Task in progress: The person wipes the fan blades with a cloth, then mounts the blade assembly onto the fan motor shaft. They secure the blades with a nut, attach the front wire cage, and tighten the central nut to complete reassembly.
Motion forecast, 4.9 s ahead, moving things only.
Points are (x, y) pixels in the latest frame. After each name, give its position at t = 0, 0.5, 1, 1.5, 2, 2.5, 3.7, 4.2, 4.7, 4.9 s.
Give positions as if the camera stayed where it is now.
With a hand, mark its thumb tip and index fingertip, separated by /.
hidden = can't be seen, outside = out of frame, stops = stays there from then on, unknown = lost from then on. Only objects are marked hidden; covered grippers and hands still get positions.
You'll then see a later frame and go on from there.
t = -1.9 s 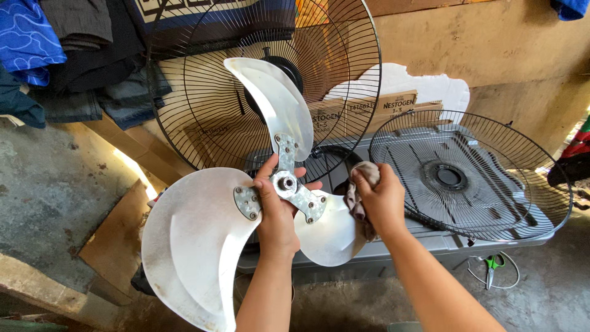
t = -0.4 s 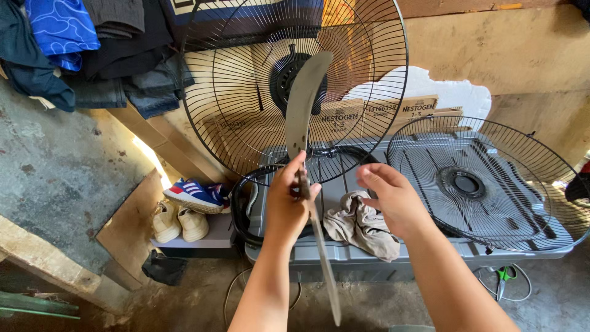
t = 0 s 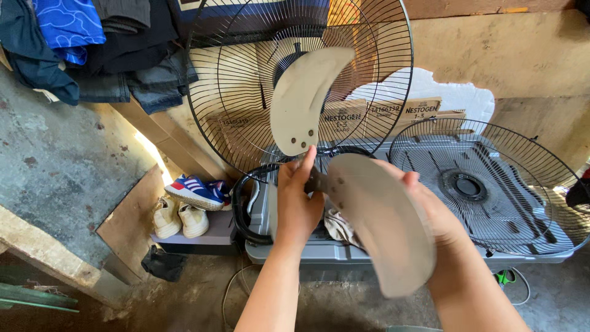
silver three-blade fan propeller: (313, 181) (309, 182) (314, 183) (328, 187) (337, 183) (352, 169) (371, 172) (379, 170) (387, 172) (390, 172)
left hand: (318, 191)/(314, 149) (311, 193)/(312, 150) (311, 193)/(311, 154) (323, 197)/(320, 157) (329, 196)/(327, 154) (306, 181)/(299, 155) (257, 191)/(253, 185) (286, 229)/(274, 218) (305, 279)/(314, 242) (305, 287)/(325, 244)
right hand: (399, 174)/(352, 170) (400, 186)/(384, 170) (357, 196)/(358, 166) (340, 205)/(341, 177) (343, 196)/(350, 174) (355, 184)/(368, 164) (358, 170)/(379, 169) (364, 166)/(393, 162) (370, 167)/(394, 161) (372, 166)/(399, 160)

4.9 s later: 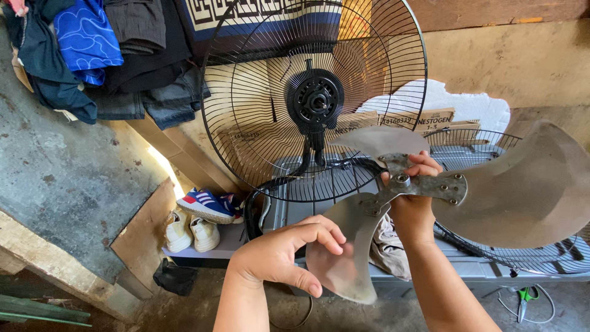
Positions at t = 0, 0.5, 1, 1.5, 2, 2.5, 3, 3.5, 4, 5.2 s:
silver three-blade fan propeller: (402, 183) (408, 186) (399, 188) (400, 180) (398, 180) (364, 179) (342, 171) (337, 170) (345, 168) (345, 169)
left hand: (317, 298)/(336, 254) (328, 264)/(340, 222) (338, 245)/(347, 217) (299, 211)/(333, 204) (302, 213)/(319, 201) (281, 186)/(287, 176) (280, 178)/(286, 170) stops
right hand: (383, 176)/(410, 170) (380, 181)/(408, 173) (376, 185)/(403, 176) (382, 184)/(404, 175) (384, 187)/(397, 177) (392, 169)/(399, 160) (323, 118)/(331, 101) (320, 113)/(328, 108) (329, 120)/(333, 107) (329, 116)/(335, 109)

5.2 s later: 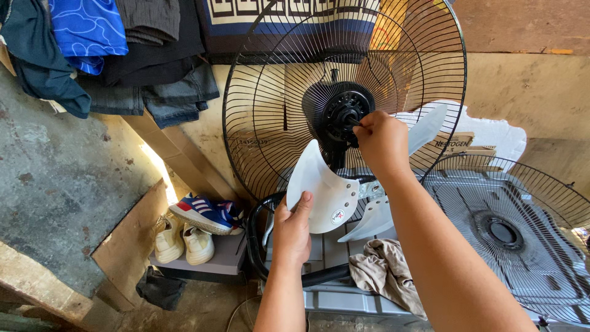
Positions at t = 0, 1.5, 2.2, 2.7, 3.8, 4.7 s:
silver three-blade fan propeller: (374, 189) (373, 189) (373, 189) (374, 188) (323, 156) (343, 159)
beige cloth rag: (385, 273) (385, 273) (385, 273) (385, 273) (385, 273) (412, 246)
left hand: (307, 194)/(310, 184) (310, 193)/(312, 183) (309, 193)/(312, 185) (304, 192)/(308, 181) (225, 192)/(222, 174) (251, 186)/(249, 171)
right hand: (357, 129)/(364, 122) (361, 126)/(363, 125) (360, 125)/(362, 127) (354, 130)/(365, 117) (412, 203)/(415, 199) (437, 235)/(430, 212)

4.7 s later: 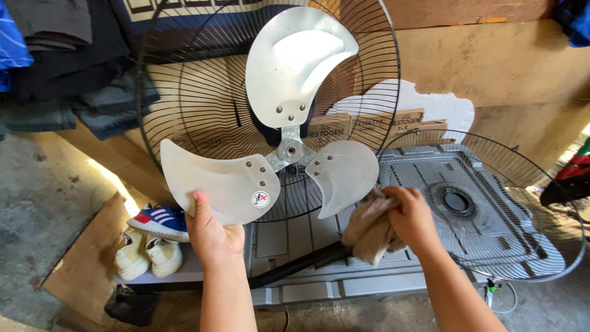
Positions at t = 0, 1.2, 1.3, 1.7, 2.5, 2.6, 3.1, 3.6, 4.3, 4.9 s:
silver three-blade fan propeller: (291, 150) (298, 147) (294, 146) (271, 146) (259, 151) (260, 152) (255, 165) (268, 162) stops
beige cloth rag: (373, 226) (425, 218) stops
black fan body with rear cage and stand: (281, 124) (284, 124) (287, 122) (295, 106) (288, 104) (288, 104) (285, 108) (291, 110) stops
left hand: (195, 191)/(195, 175) (205, 192)/(202, 177) (201, 193)/(200, 176) (177, 201)/(176, 184) (164, 206)/(161, 189) (165, 206)/(164, 189) (159, 216)/(166, 197) (185, 212)/(195, 192) (188, 209)/(197, 190) (185, 207)/(193, 190)
right hand: (395, 211)/(386, 191) (345, 252)/(345, 231) (342, 257)/(342, 233) (336, 256)/(340, 240) (322, 258)/(332, 244) (322, 259)/(331, 245) (321, 260)/(331, 246) (321, 261)/(331, 247) (365, 223)/(371, 214) (368, 217)/(365, 205)

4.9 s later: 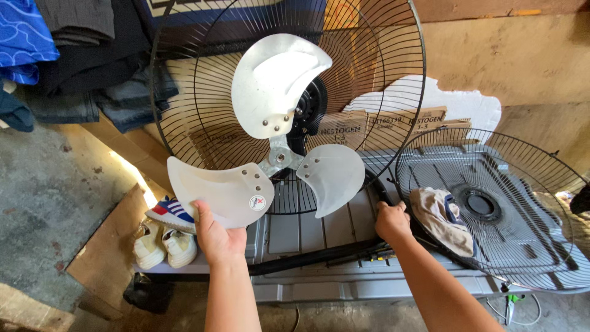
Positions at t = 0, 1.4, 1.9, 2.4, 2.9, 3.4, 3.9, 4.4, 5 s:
silver three-blade fan propeller: (280, 158) (275, 162) (292, 164) (289, 169) (281, 169) (302, 147) (295, 142) (297, 140) (300, 140)
black fan body with rear cage and stand: (304, 106) (300, 111) (321, 117) (327, 119) stops
left hand: (195, 201)/(204, 184) (192, 204)/(199, 186) (206, 198)/(211, 182) (202, 197)/(201, 188) (186, 203)/(198, 181) (232, 179)/(225, 165) (255, 168)/(228, 150) (308, 155)/(279, 125) (304, 155)/(281, 129)
right hand: (382, 219)/(379, 206) (392, 241)/(389, 229) (394, 256)/(396, 244) (385, 257)/(397, 235) (377, 211)/(377, 199) (380, 189)/(378, 183) (371, 188)/(373, 183) (374, 189)/(373, 180) (376, 183)/(378, 164)

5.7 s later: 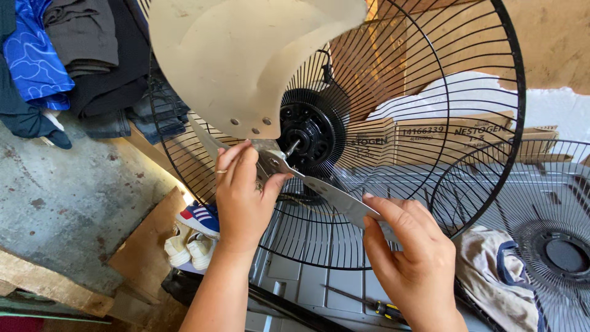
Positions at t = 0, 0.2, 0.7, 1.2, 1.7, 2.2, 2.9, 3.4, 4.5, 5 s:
silver three-blade fan propeller: (273, 161) (273, 161) (274, 162) (276, 161) (282, 161) (287, 158) (292, 157) (293, 157) (303, 149) (301, 147)
black fan body with rear cage and stand: (303, 136) (303, 136) (303, 136) (303, 136) (303, 136) (303, 136) (303, 136) (303, 136) (322, 131) (321, 130)
left hand: (287, 174)/(256, 148) (286, 174)/(256, 145) (288, 174)/(257, 146) (290, 177)/(257, 141) (292, 181)/(266, 140) (297, 179)/(272, 133) (301, 178)/(278, 135) (303, 177)/(280, 137) (308, 158)/(298, 134) (308, 160)/(297, 133)
right hand: (367, 221)/(371, 196) (367, 221)/(369, 195) (368, 220)/(375, 192) (374, 215)/(385, 184) (382, 213)/(396, 179) (383, 210)/(404, 175) (390, 203)/(419, 170) (453, 196)/(505, 177) (463, 191)/(478, 162) (461, 195)/(476, 164)

